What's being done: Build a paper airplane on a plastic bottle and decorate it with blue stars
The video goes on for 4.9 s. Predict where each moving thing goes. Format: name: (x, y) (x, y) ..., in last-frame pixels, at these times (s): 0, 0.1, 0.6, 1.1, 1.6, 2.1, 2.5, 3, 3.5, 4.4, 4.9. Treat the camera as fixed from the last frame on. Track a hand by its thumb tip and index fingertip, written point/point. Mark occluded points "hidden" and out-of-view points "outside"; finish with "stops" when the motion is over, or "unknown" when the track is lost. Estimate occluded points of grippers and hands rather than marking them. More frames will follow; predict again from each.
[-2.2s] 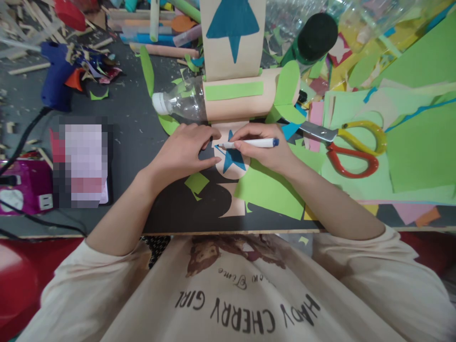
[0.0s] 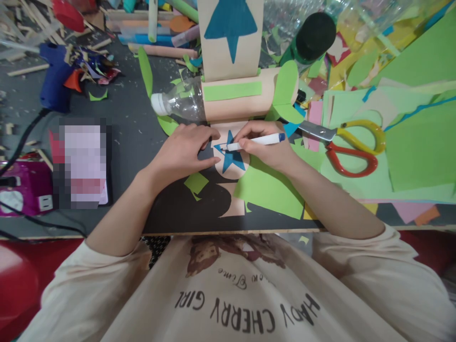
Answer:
right hand: (233, 143)/(235, 148) (234, 140)/(234, 145) (233, 140)/(237, 148) (234, 141)/(236, 148) (233, 138)/(236, 144) (230, 144)/(242, 151) (232, 137)/(239, 144) (233, 142)/(244, 151) (232, 135)/(241, 145) (236, 135)/(241, 143) (239, 136)/(243, 144)

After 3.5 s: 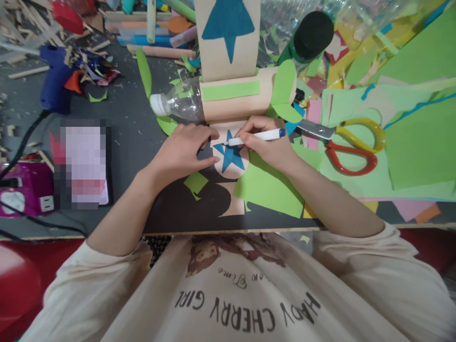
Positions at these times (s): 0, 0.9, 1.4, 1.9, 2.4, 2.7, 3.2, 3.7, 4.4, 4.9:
white marker with blue end: (255, 138) (255, 137) (257, 137) (257, 137) (259, 135) (260, 136) (394, 88) (333, 102) (281, 114) (256, 157)
bottle airplane with star-decorated paper wings: (230, 97) (230, 97) (230, 97) (230, 97) (230, 97) (230, 97) (230, 97) (217, 90) (197, 80) (170, 65)
left hand: (217, 156)/(217, 142) (216, 156)/(216, 141) (217, 157)/(217, 142) (217, 156)/(216, 142) (216, 156)/(217, 141) (218, 155)/(217, 141) (210, 138)/(213, 139) (208, 135)/(209, 132) (225, 145)/(219, 109) (191, 111)/(184, 95)
right hand: (231, 135)/(240, 144) (235, 134)/(240, 143) (238, 135)/(242, 143) (236, 135)/(243, 144) (237, 132)/(245, 143) (235, 134)/(243, 144) (434, 39)/(358, 67) unknown

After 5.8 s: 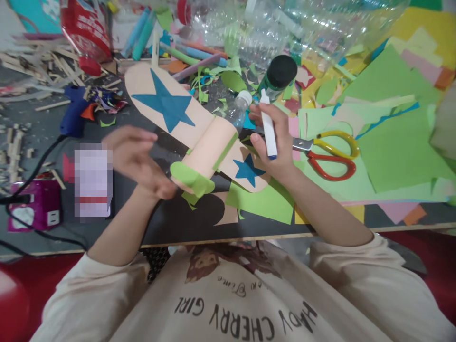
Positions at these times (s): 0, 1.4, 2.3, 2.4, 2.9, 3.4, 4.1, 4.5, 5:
white marker with blue end: (268, 124) (332, 106) (281, 125) (273, 133) (266, 155) (261, 156) (265, 153) (266, 152) (262, 156)
bottle airplane with star-decorated paper wings: (212, 144) (219, 125) (228, 144) (229, 147) (233, 152) stops
left hand: (192, 134)/(188, 119) (189, 135)/(177, 121) (208, 170)/(197, 131) (209, 175)/(200, 134) (211, 174)/(208, 139) stops
right hand: (253, 140)/(255, 110) (323, 110)/(328, 88) (244, 124)/(242, 126) (234, 137)/(236, 137) (231, 156)/(240, 162) (228, 157)/(240, 165) (231, 156)/(245, 164) (229, 154)/(242, 163) (228, 159)/(244, 168)

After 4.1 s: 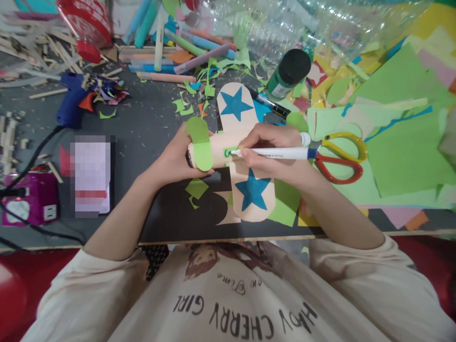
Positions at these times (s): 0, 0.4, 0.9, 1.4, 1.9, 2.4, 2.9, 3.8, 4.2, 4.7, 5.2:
right hand: (238, 154)/(253, 164) (236, 153)/(249, 162) (235, 158)/(251, 168) (235, 158)/(250, 167) (241, 151)/(254, 160) (246, 149)/(262, 157) (238, 153)/(252, 160) (245, 148)/(261, 158) (243, 152)/(258, 159) (240, 153)/(252, 160) (243, 150)/(258, 160)

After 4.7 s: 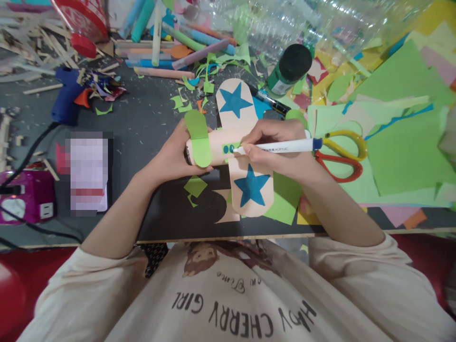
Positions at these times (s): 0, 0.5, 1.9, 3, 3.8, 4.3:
white marker with blue end: (279, 147) (281, 144) (284, 143) (292, 138) (287, 142) (284, 140)

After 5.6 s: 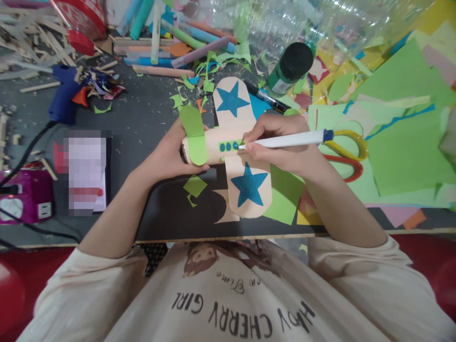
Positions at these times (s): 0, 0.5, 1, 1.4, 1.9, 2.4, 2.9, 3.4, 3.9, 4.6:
white marker with blue end: (286, 141) (290, 138) (287, 142) (295, 134) (291, 139) (296, 134) stops
right hand: (241, 149)/(254, 153) (237, 150)/(254, 151) (240, 153)/(254, 156) (248, 141)/(259, 146) (245, 147)/(255, 153) (248, 141)/(257, 144) (247, 144)/(267, 150) (247, 138)/(261, 144) (248, 138)/(264, 145) (248, 138)/(259, 145)

